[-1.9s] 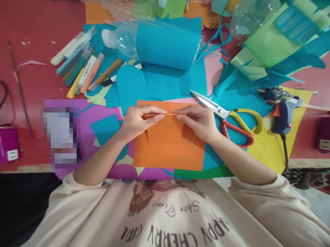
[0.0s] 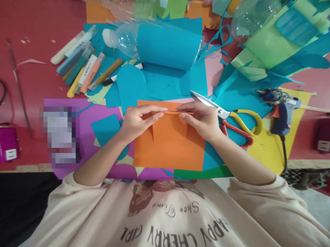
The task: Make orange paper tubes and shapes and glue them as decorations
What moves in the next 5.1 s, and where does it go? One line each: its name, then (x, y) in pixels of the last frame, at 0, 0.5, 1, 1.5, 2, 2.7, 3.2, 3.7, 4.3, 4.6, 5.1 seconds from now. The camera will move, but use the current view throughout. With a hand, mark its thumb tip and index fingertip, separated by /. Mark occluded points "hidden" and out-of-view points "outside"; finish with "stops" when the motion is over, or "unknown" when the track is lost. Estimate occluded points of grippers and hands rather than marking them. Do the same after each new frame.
left hand: (164, 113)/(166, 110) (166, 112)/(167, 110) (167, 118)/(169, 114) (166, 116)/(169, 115) (166, 117)/(170, 115) (165, 115)/(165, 114) (164, 113)/(166, 110) (164, 112)/(164, 111) (165, 112)/(165, 109) (167, 117)/(167, 117) (167, 117)/(167, 117)
right hand: (177, 114)/(174, 112) (178, 112)/(175, 113) (174, 116)/(171, 117) (174, 117)/(170, 117) (174, 118)/(171, 116) (175, 116)/(171, 115) (175, 113)/(174, 113) (176, 113)/(176, 115) (175, 113)/(173, 113) (173, 118)/(169, 114) (175, 119)/(171, 115)

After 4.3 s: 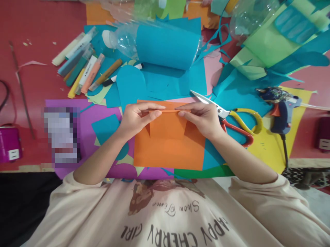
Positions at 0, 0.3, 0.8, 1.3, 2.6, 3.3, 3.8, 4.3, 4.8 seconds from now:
left hand: (164, 112)/(165, 109) (166, 117)/(166, 116) (167, 116)/(167, 117) (166, 117)/(167, 117) (163, 112)/(167, 109) (163, 111)/(159, 112) (164, 113)/(162, 108) (163, 113)/(165, 111) (166, 116)/(168, 111)

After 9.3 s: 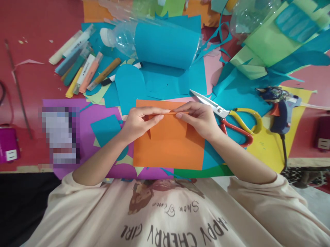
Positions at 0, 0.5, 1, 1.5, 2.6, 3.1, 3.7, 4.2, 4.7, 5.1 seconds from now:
small orange paper sheet: (168, 125) (169, 125) (169, 126) (173, 122) (174, 126) (179, 115) (179, 114) (159, 126) (168, 129) (168, 131)
left hand: (164, 116)/(170, 112) (163, 114)/(169, 109) (163, 119)/(169, 118) (160, 117)/(170, 118) (169, 120)/(167, 115) (171, 126)/(166, 108) (170, 138)/(174, 103) (152, 101)/(154, 100) (160, 109)/(164, 107) (163, 113)/(166, 109)
right hand: (173, 114)/(172, 114) (172, 115)/(174, 113) (172, 118)/(174, 116) (184, 103)/(176, 100) (173, 111)/(173, 109) (163, 112)/(166, 109) (173, 104)/(167, 104) (199, 87)/(180, 95) (170, 108)/(171, 111) (169, 110)/(170, 111)

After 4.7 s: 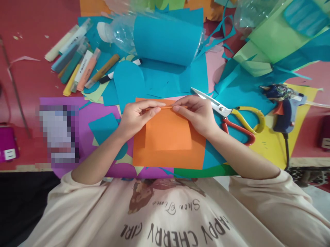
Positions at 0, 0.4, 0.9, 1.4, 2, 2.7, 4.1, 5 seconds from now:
left hand: (160, 108)/(164, 106) (164, 112)/(166, 107) (163, 110)/(165, 107) (163, 113)/(167, 110) (163, 109)/(165, 108) (164, 114)/(166, 114) (163, 111)/(166, 111) (162, 112)/(165, 112)
right hand: (170, 106)/(171, 109) (169, 109)/(170, 110) (170, 109)/(171, 109) (167, 112)/(167, 111) (169, 110)/(170, 110) (169, 115)/(167, 117) (169, 114)/(167, 115) (167, 112)/(166, 110)

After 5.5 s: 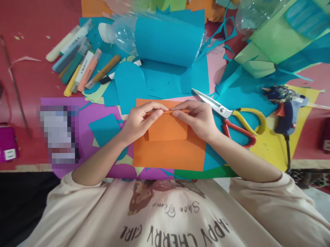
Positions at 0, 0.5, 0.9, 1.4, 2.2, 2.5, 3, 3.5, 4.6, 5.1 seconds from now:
small orange paper sheet: (168, 126) (168, 124) (168, 124) (167, 123) (166, 120) (166, 120) (168, 122) (166, 119) (166, 117) (175, 114)
left hand: (165, 110)/(167, 111) (166, 111)/(168, 111) (165, 110)/(169, 111) (163, 112)/(167, 111) (161, 112)/(166, 108) (161, 114)/(166, 109) (164, 111)/(167, 111) (163, 113)/(163, 100) (164, 115)/(165, 105) (170, 121)/(164, 121)

